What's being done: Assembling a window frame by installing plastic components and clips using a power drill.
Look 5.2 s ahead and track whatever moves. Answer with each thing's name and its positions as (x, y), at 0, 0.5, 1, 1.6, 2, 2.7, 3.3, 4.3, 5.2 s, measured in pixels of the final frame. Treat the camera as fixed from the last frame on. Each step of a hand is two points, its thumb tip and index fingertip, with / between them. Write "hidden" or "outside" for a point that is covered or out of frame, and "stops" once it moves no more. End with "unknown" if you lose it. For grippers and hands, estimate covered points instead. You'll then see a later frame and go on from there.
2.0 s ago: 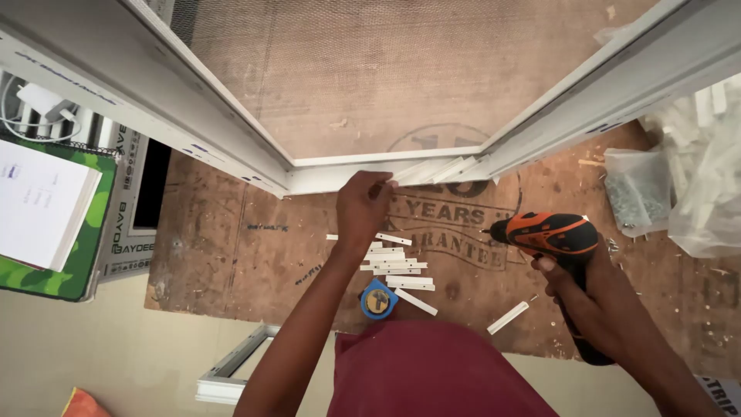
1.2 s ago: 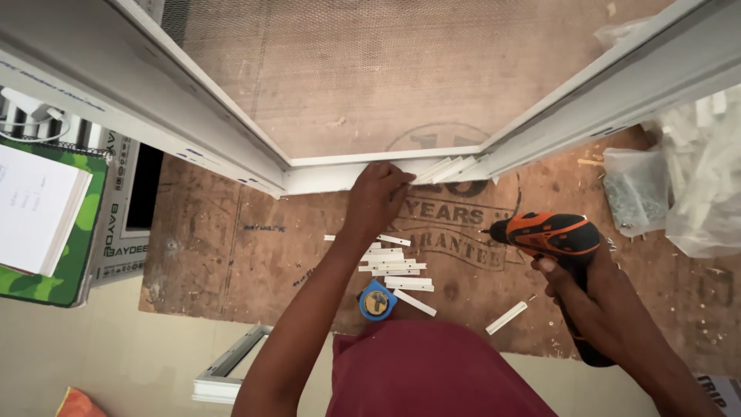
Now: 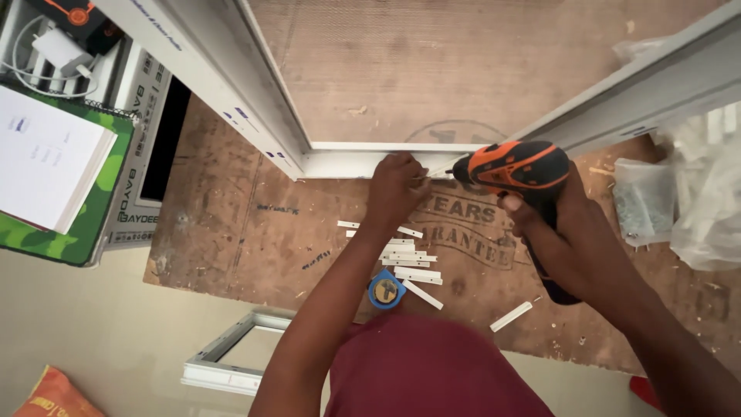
orange and black cordless drill: (523, 176) (505, 156) (499, 152) (494, 153) (488, 153) (488, 152) (483, 156) (575, 240) (677, 364)
white plastic strip: (438, 173) (434, 169) (434, 168) (432, 168) (430, 170) (431, 169) (429, 170) (447, 164) (464, 172)
left hand: (428, 181)/(420, 174) (425, 178)/(421, 176) (425, 179)/(422, 170) (424, 180)/(420, 172) (423, 179)/(421, 173) (423, 179)/(421, 171) (422, 178)/(420, 172) (430, 181)/(429, 159) (587, 272)/(585, 259)
right hand: (508, 200)/(523, 166) (491, 175)/(510, 148) (487, 173)/(508, 144) (482, 173)/(504, 145) (468, 170)/(497, 143) (472, 173)/(498, 143) (467, 179)/(489, 149) (567, 266)/(588, 249) (663, 374)/(675, 361)

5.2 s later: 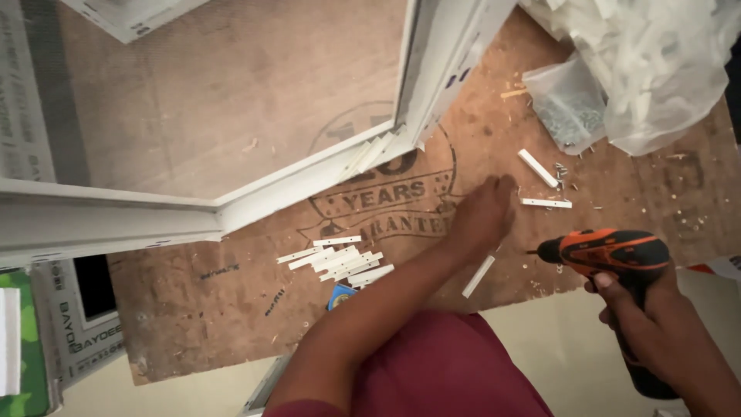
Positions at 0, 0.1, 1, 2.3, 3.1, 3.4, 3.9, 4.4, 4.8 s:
orange and black cordless drill: (616, 259) (615, 258) (629, 263) (457, 188) (410, 152) (395, 140) (389, 142) stops
left hand: (512, 204)/(506, 192) (512, 193)/(515, 183) (548, 217)/(550, 210) (361, 202)/(353, 186) (362, 176)/(356, 162) (362, 174)/(350, 153) stops
right hand: (603, 276)/(617, 256) (600, 272)/(620, 257) (615, 280)/(631, 265) (452, 224)/(457, 194) (402, 182)/(408, 148) (386, 164)/(413, 131) (382, 167)/(410, 130) (374, 166)/(406, 130) (379, 168)/(405, 127)

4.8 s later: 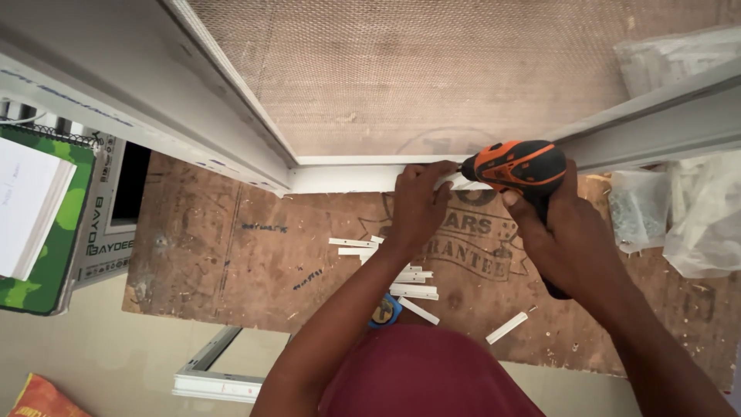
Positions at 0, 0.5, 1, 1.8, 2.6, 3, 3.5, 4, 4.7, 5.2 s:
orange and black cordless drill: (524, 173) (521, 172) (523, 168) (516, 175) (561, 185) (556, 260) (529, 265) (528, 267) (527, 265) (542, 272)
white plastic strip: (447, 178) (446, 177) (445, 177) (445, 178) (445, 176) (454, 173) (461, 177) (467, 176) (426, 181) (439, 176)
left hand: (449, 186)/(452, 165) (448, 185)/(452, 165) (448, 186)/(446, 163) (448, 184)/(446, 165) (448, 184)/(447, 167) (440, 200)/(442, 171) (443, 198)/(451, 178) (461, 196)/(461, 175) (421, 191)/(419, 177) (419, 191)/(428, 172)
right hand: (510, 195)/(544, 164) (505, 196)/(542, 170) (509, 191)/(546, 163) (498, 196)/(535, 167) (546, 220)/(586, 191) (557, 291)/(577, 260) (530, 299)/(545, 255) (526, 299)/(542, 256) (525, 299)/(542, 255) (480, 261)/(488, 226)

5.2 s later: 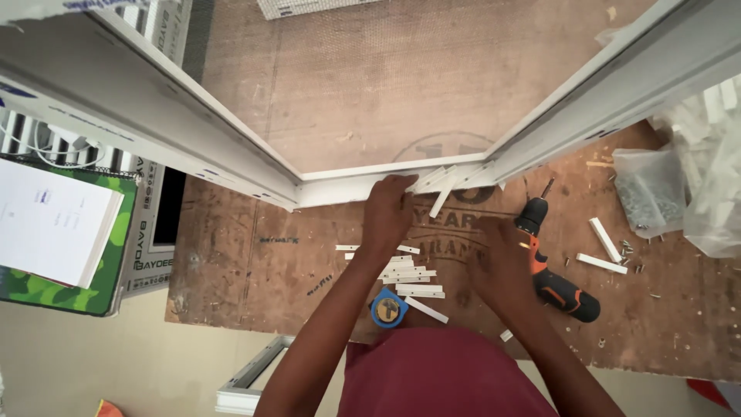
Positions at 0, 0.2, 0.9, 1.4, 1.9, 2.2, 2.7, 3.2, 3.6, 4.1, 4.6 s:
white plastic strip: (442, 198) (442, 198) (428, 198) (399, 182) (412, 180) stops
left hand: (408, 195)/(413, 176) (408, 201)/(415, 177) (422, 234)/(424, 208) (384, 202)/(389, 191) (393, 198)/(400, 177) (392, 200)/(403, 177) (385, 199)/(389, 187) (386, 192)/(389, 184) (392, 197)/(397, 182) (392, 203)/(398, 187) (393, 204)/(397, 186)
right hand: (471, 256)/(475, 222) (439, 225)/(462, 201) (422, 219)/(432, 212) (425, 232)/(437, 220) (440, 207)/(445, 196) (432, 204)/(432, 179) (431, 199)/(428, 181) (432, 198)/(427, 181) (430, 197)/(429, 180) (410, 200)/(423, 180) (412, 199)/(423, 179)

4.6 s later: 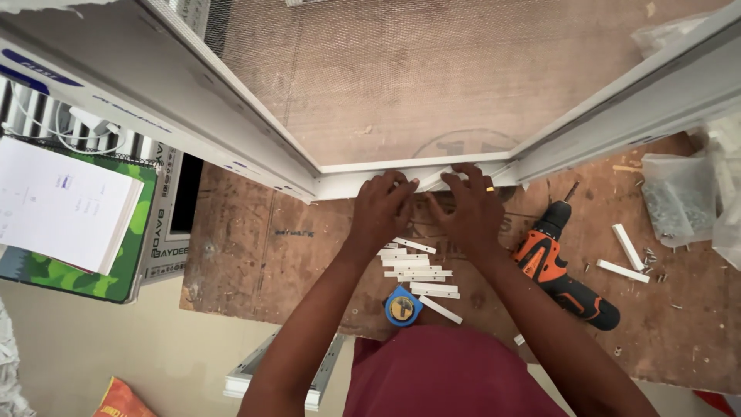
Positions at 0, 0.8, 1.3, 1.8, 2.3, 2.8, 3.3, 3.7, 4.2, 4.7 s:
white plastic strip: (416, 246) (415, 248) (422, 245) (436, 250) (386, 187) (412, 179) (414, 178) (406, 180) stops
left hand: (410, 201)/(416, 183) (414, 204)/(416, 184) (408, 208)/(406, 184) (415, 254)/(415, 237) (371, 198)/(366, 187) (395, 194)/(395, 183) (398, 197)/(398, 185) (396, 196)/(400, 182) (396, 196)/(401, 182) (394, 197)/(402, 189)
right hand: (430, 197)/(443, 177) (436, 256)/(432, 245) (442, 256)/(443, 245) (466, 243)/(457, 252) (453, 206)/(455, 198) (441, 198)/(436, 178) (440, 196)/(436, 176) (429, 205)/(418, 181) (431, 196)/(419, 180) (430, 204)/(420, 181)

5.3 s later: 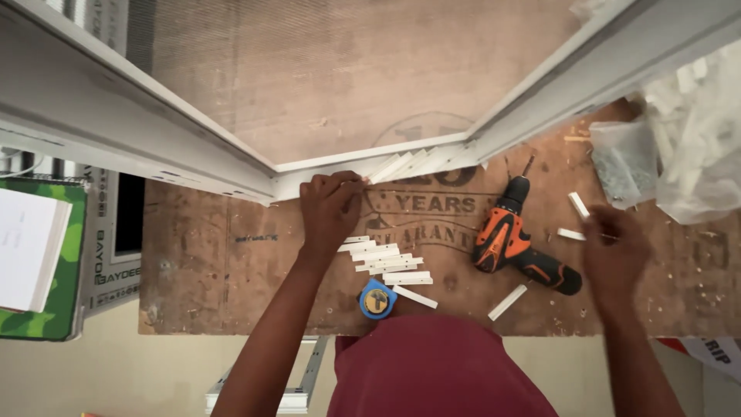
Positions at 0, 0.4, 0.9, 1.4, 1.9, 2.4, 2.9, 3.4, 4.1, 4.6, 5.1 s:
orange and black cordless drill: (508, 242) (508, 242) (508, 242) (508, 242) (508, 242) (508, 242) (508, 242) (508, 242) (499, 247) (470, 230) (411, 170)
white plastic strip: (383, 168) (386, 169) (386, 170) (380, 172) (375, 173) (376, 173) (377, 173) (375, 172) (375, 171) (374, 175) (355, 176)
left hand: (357, 194)/(363, 187) (362, 195)/(367, 187) (362, 195)/(367, 186) (356, 196)/(362, 186) (353, 195)/(358, 187) (354, 195)/(357, 182) (355, 197)/(358, 182) (354, 196)/(356, 182) (355, 196)/(357, 181) (351, 197)/(352, 178) (350, 195)/(346, 174)
right hand: (592, 220)/(596, 211) (641, 251)/(639, 240) (622, 240)/(628, 241) (547, 162)/(548, 157) (535, 153)/(537, 146) (532, 152)/(535, 147) (532, 152)/(533, 147) (534, 197)/(543, 166) (500, 280)/(510, 213) (470, 266)/(490, 229) (400, 203)/(418, 170)

